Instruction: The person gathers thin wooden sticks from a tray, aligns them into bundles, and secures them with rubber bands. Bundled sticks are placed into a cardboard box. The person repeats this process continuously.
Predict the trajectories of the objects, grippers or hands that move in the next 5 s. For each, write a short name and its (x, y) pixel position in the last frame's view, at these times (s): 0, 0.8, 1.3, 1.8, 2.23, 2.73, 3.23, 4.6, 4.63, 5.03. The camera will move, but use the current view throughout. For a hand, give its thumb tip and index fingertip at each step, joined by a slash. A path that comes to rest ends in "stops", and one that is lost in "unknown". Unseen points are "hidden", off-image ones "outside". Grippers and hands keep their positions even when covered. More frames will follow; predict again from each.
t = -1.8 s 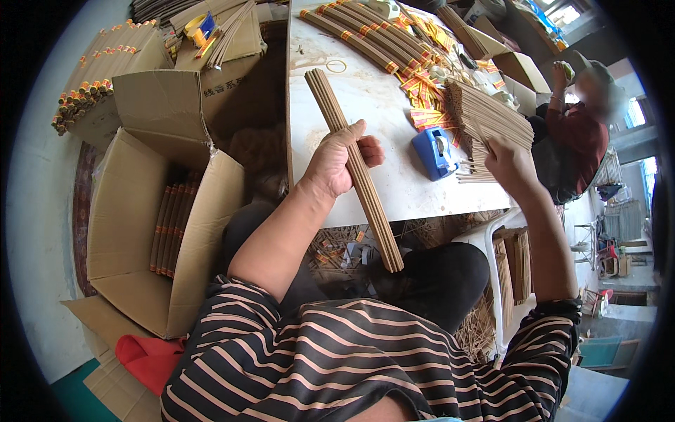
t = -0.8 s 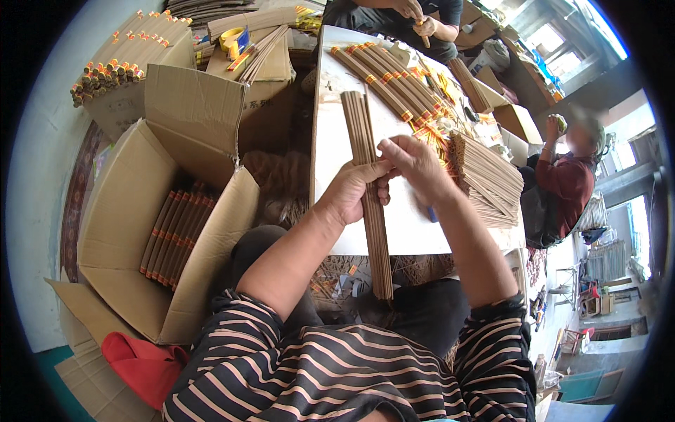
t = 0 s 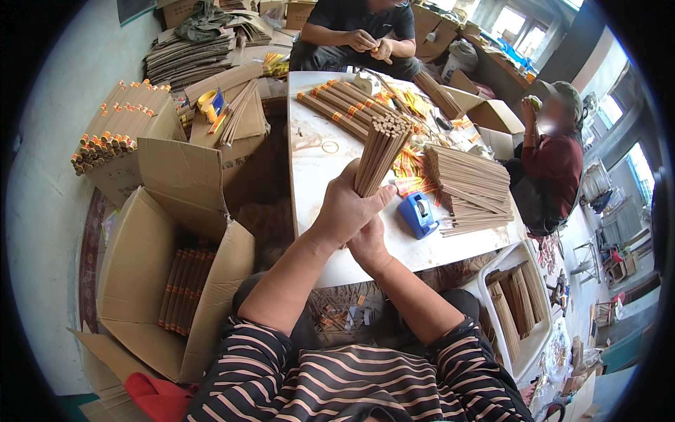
large bundle of thin wooden sticks: (366, 185) (328, 217) (327, 216) (317, 211) (333, 219) (330, 219) (334, 233) (337, 233) (337, 232) (332, 231)
small bunch of thin wooden sticks: (475, 229) (475, 229) (475, 229) (475, 229) (475, 229) (474, 230) (475, 236) (349, 210) (344, 212) (320, 215)
left hand: (392, 189)/(381, 177) (330, 167)/(324, 175) (331, 166)/(323, 174) (316, 160)/(312, 174) (336, 174)/(325, 194) (315, 167)/(314, 184) (318, 184)/(318, 201) (329, 188)/(337, 201) (330, 188)/(340, 200) (316, 183)/(338, 190)
right hand: (337, 216)/(346, 199) (330, 260)/(340, 257) (330, 260)/(339, 260) (335, 263)/(347, 259) (335, 273)/(345, 268) (469, 241)/(466, 233) (469, 238)/(467, 236) (363, 197)/(363, 196) (349, 197)/(349, 196) (322, 191)/(323, 189)

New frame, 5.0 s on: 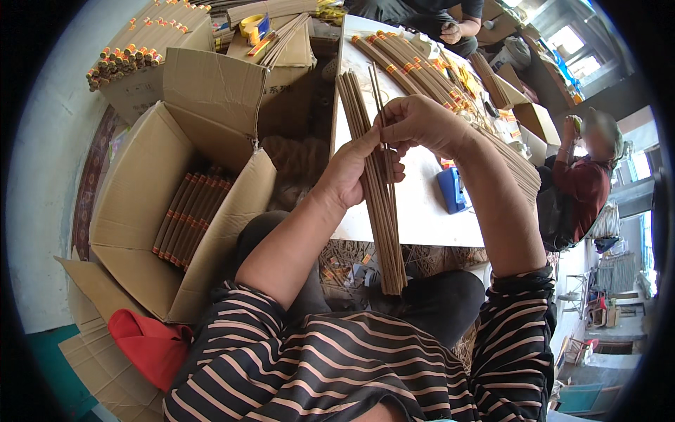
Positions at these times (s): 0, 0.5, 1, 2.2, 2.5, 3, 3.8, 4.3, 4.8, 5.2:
large bundle of thin wooden sticks: (376, 181) (375, 177) (392, 156) (441, 137) (407, 151) (437, 142) (419, 156) (407, 151) (407, 167) (382, 179)
small bunch of thin wooden sticks: (387, 160) (390, 181) hidden hidden hidden hidden hidden hidden hidden hidden
left hand: (372, 126)/(391, 141) (379, 125)/(387, 141) (408, 123)/(405, 130) (478, 107)/(470, 117) (424, 102)/(417, 109) (491, 161)/(486, 156) (443, 118)/(433, 113) (431, 122)/(423, 120) (423, 125)/(412, 125) (396, 142)/(384, 144)
right hand: (379, 136)/(379, 135) (384, 122)/(382, 120) (385, 220)/(379, 204) (410, 203)/(407, 201) (396, 199)/(399, 194) (401, 185)/(402, 174) (402, 208)/(402, 208) (393, 204)/(399, 200) (397, 223)/(396, 218) (375, 234)/(379, 227)

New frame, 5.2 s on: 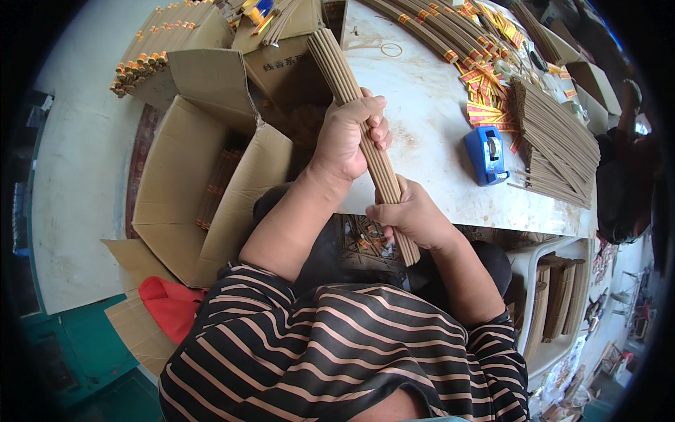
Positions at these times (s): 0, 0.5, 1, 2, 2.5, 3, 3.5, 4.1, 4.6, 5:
large bundle of thin wooden sticks: (371, 146) (345, 137) (338, 139) (321, 125) (324, 124) (326, 125) (328, 128) (298, 113) (309, 116) (325, 123)
few thin wooden sticks: hidden hidden hidden hidden hidden hidden (328, 166) (380, 179) (436, 143) (404, 129)
left hand: (379, 99)/(366, 104) (349, 95)/(337, 99) (341, 91)/(334, 102) (313, 79)/(310, 102) (319, 78)/(320, 103) (318, 75)/(323, 97) (312, 73)/(320, 93) (265, 67)/(278, 88) (300, 68)/(293, 95) (321, 80)/(316, 100)
right hand: (370, 210)/(379, 201) (350, 200)/(362, 196) (342, 201)/(353, 195) (370, 191)/(378, 182) (365, 187)/(379, 182) (370, 186)/(379, 183) (371, 189)/(380, 189) (448, 255)/(455, 249) (453, 183)/(464, 184) (339, 184)/(348, 187)

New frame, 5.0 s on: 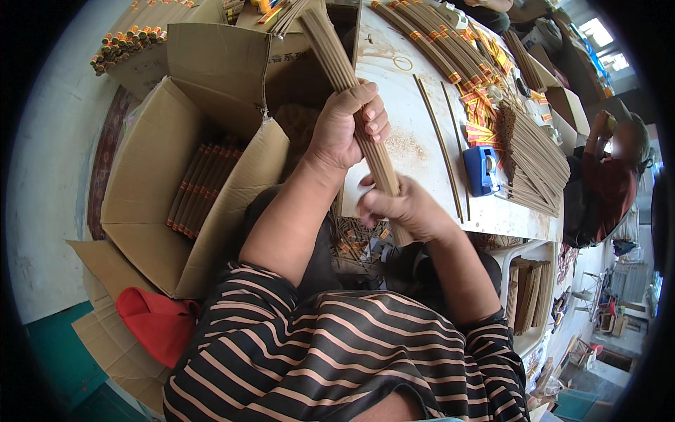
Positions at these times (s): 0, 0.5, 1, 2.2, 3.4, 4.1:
large bundle of thin wooden sticks: (364, 127) (353, 125) (356, 113) (349, 112) (344, 118) (344, 108)
few thin wooden sticks: hidden hidden hidden (374, 148) (434, 146) (434, 146)
left hand: (373, 84)/(362, 102) (358, 75)/(351, 103) (367, 82)/(365, 113) (344, 72)/(348, 99) (348, 75)/(344, 99) (354, 78)/(357, 110)
right hand: (369, 189)/(369, 191) (363, 198)/(374, 194) (375, 172)/(391, 163) (388, 185)/(393, 184) (369, 179)/(388, 183) (372, 170)/(388, 163)

